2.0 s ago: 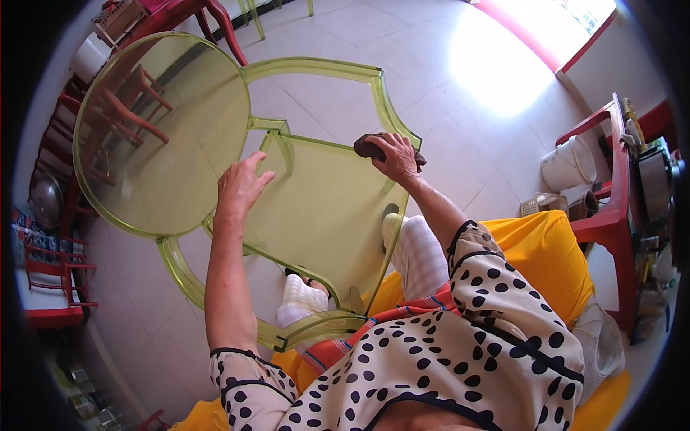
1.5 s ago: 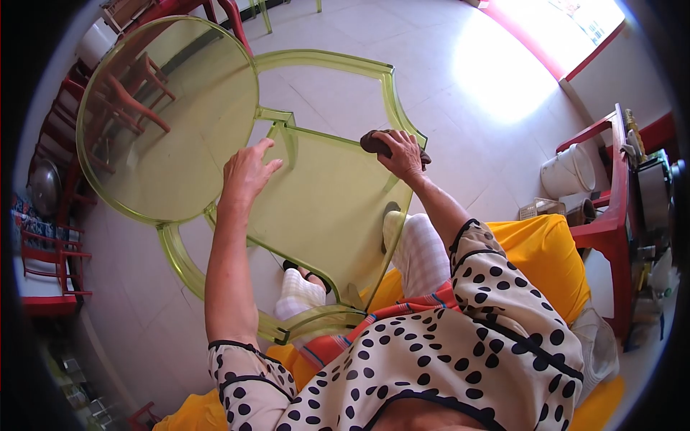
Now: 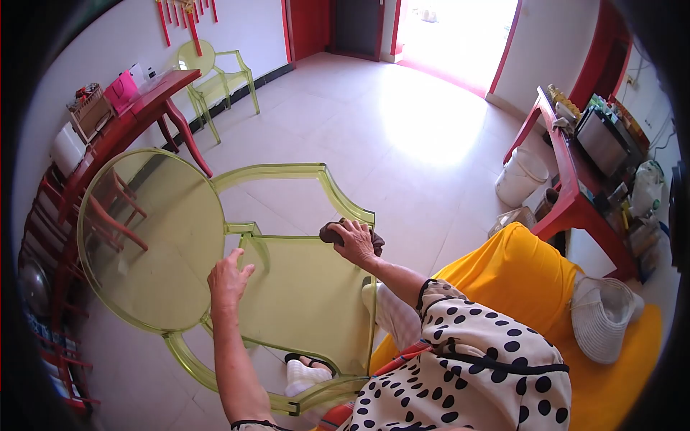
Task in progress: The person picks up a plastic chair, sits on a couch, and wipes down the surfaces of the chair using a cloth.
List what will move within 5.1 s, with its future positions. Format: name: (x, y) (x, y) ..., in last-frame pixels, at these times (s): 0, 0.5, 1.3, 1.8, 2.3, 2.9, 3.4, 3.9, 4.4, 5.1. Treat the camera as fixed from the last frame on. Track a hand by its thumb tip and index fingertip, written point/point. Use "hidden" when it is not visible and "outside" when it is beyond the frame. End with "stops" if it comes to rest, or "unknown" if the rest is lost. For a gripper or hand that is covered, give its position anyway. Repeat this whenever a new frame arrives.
transparent green plastic armchair: (264, 280) (267, 283) (267, 290) (265, 289) (266, 290) (263, 289) (264, 288) (261, 292) (256, 293) (258, 297)
dark brown cloth: (337, 233) (340, 287) (334, 298) (331, 270) (328, 258) (329, 240) (331, 233) (331, 234) (333, 241) (330, 295)
left hand: (252, 269)/(240, 254) (254, 269)/(241, 254) (254, 269)/(243, 252) (257, 270)/(245, 256) (258, 269)/(247, 256) (255, 270)/(245, 255) (255, 271)/(243, 258) (252, 266)/(241, 252) (252, 266)/(240, 252) (262, 257)/(255, 254)
right hand: (337, 244)/(332, 227) (343, 302)/(330, 286) (341, 312)/(323, 303) (335, 285)/(318, 273) (331, 270)/(316, 260) (336, 249)/(323, 235) (338, 241)/(325, 229) (337, 242)/(325, 228) (333, 250)/(324, 234) (341, 310)/(319, 300)

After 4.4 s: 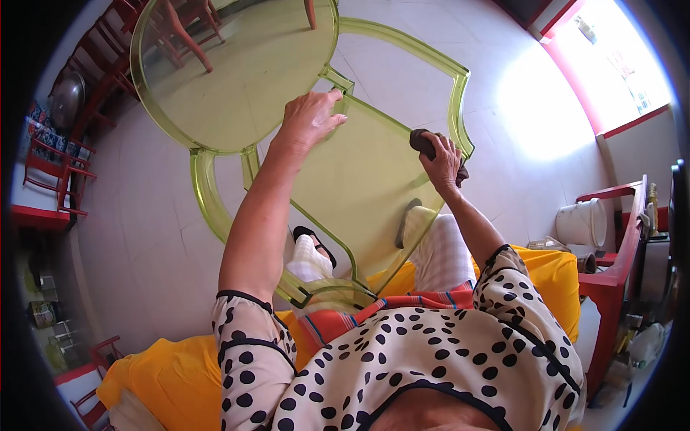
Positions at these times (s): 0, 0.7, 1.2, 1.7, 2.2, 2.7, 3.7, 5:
dark brown cloth: (429, 147) (398, 195) stops
left hand: (342, 119)/(336, 98) (362, 116)/(350, 109) (330, 77)/(338, 83) (305, 77)/(311, 78) (309, 77)/(315, 78) (309, 78)/(314, 79) (302, 78)/(305, 78) (298, 75)/(302, 74)
right hand: (423, 154)/(425, 134) (397, 217)/(385, 193) stops

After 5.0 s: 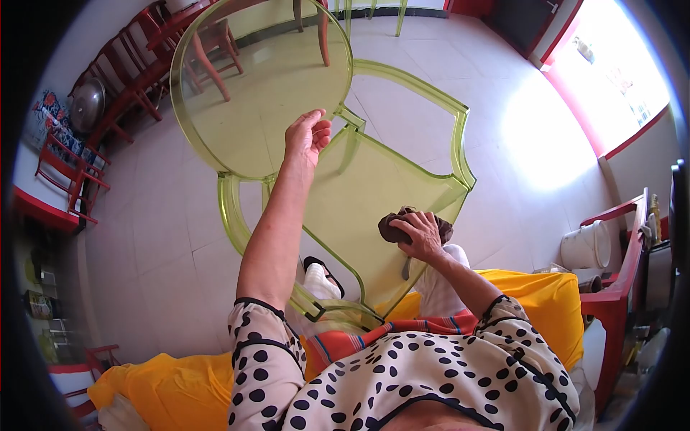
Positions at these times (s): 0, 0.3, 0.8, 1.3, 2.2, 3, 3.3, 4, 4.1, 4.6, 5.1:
right hand: (402, 243)/(393, 223) (402, 243)/(392, 222) (401, 243)/(392, 221) (401, 242)/(392, 221) (402, 243)/(393, 221) (402, 243)/(393, 221) (402, 243)/(393, 221) (401, 243)/(393, 221) (402, 243)/(394, 221) (398, 235)/(390, 214) (387, 225)/(381, 203)

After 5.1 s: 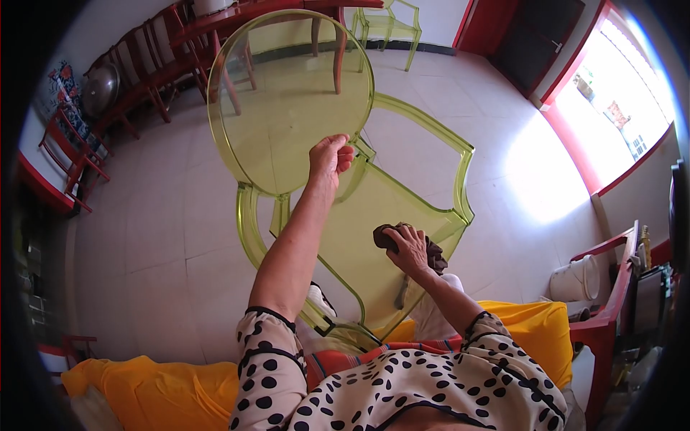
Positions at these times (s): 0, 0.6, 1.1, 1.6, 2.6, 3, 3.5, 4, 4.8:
transparent green plastic armchair: (349, 208) (350, 208) (349, 208) (349, 204) (343, 204) (340, 200) (345, 197) (360, 207) (382, 220)
dark brown cloth: (403, 242) (400, 234) (396, 228) (390, 218) (375, 183) (370, 175) (346, 216) (383, 278) (407, 288)
right hand: (390, 252)/(387, 231) (381, 240)/(379, 219) (376, 232)/(374, 211) (370, 221)/(368, 201) (354, 185)/(355, 164) (347, 172)/(349, 154) (306, 217)/(304, 204) (370, 302)/(359, 285) (388, 308)/(386, 294)

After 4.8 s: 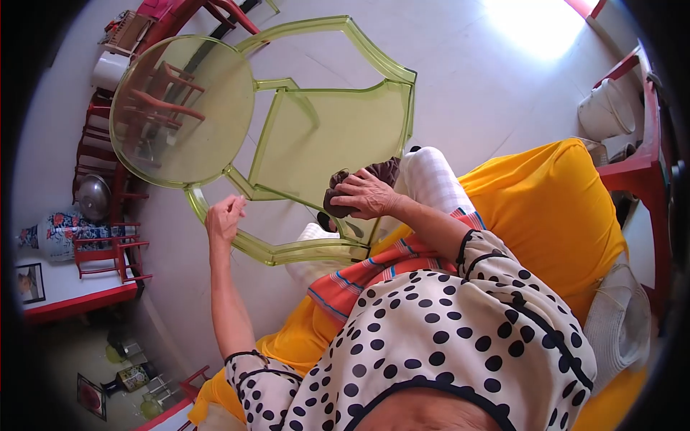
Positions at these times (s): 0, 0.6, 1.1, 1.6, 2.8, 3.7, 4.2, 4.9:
transparent green plastic armchair: (291, 140) (280, 178) (276, 184) (284, 188) (276, 196) (259, 217) (242, 253) (231, 309)
dark brown cloth: (358, 185) (356, 174) (351, 168) (357, 192) (345, 234) (357, 214) (360, 195) (257, 327)
left hand: (241, 198)/(240, 206) (248, 210)/(251, 219) (247, 210)/(247, 213) (246, 208)/(247, 212) (246, 210)/(247, 212) (247, 242)/(254, 247) (262, 249)/(267, 254) (267, 327)/(250, 317)
right hand: (350, 213)/(334, 202) (355, 192)/(336, 182) (349, 183)/(334, 170) (358, 208)/(348, 192) (345, 244)/(343, 223) (361, 214)/(356, 195) (356, 187)/(356, 170) (279, 270)/(277, 257)

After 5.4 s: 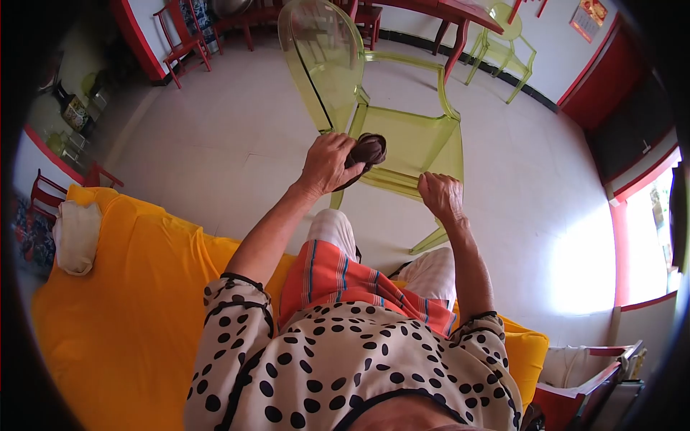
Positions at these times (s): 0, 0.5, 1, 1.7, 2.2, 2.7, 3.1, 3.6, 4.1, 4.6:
transparent green plastic armchair: (386, 135) (406, 126) (416, 128) (416, 126) (423, 122) (418, 129) (411, 130) (422, 131) stops
dark brown cloth: (365, 154) (428, 166) (425, 169) (325, 48) (315, 23) (331, 44) (365, 94) (396, 127) (339, 58) (273, 54)
left hand: (362, 166)/(353, 144) (424, 181)/(416, 160) (431, 174)/(418, 160) (342, 13)/outside outside (347, 9)/outside (373, 50)/(367, 31) (387, 122)/(408, 101) (335, 31)/(330, 7) (299, 28)/(290, 21)
right hand: (422, 177)/(429, 187) (471, 172)/(474, 180) (450, 167)/(454, 178) (451, 166)/(455, 179) stops

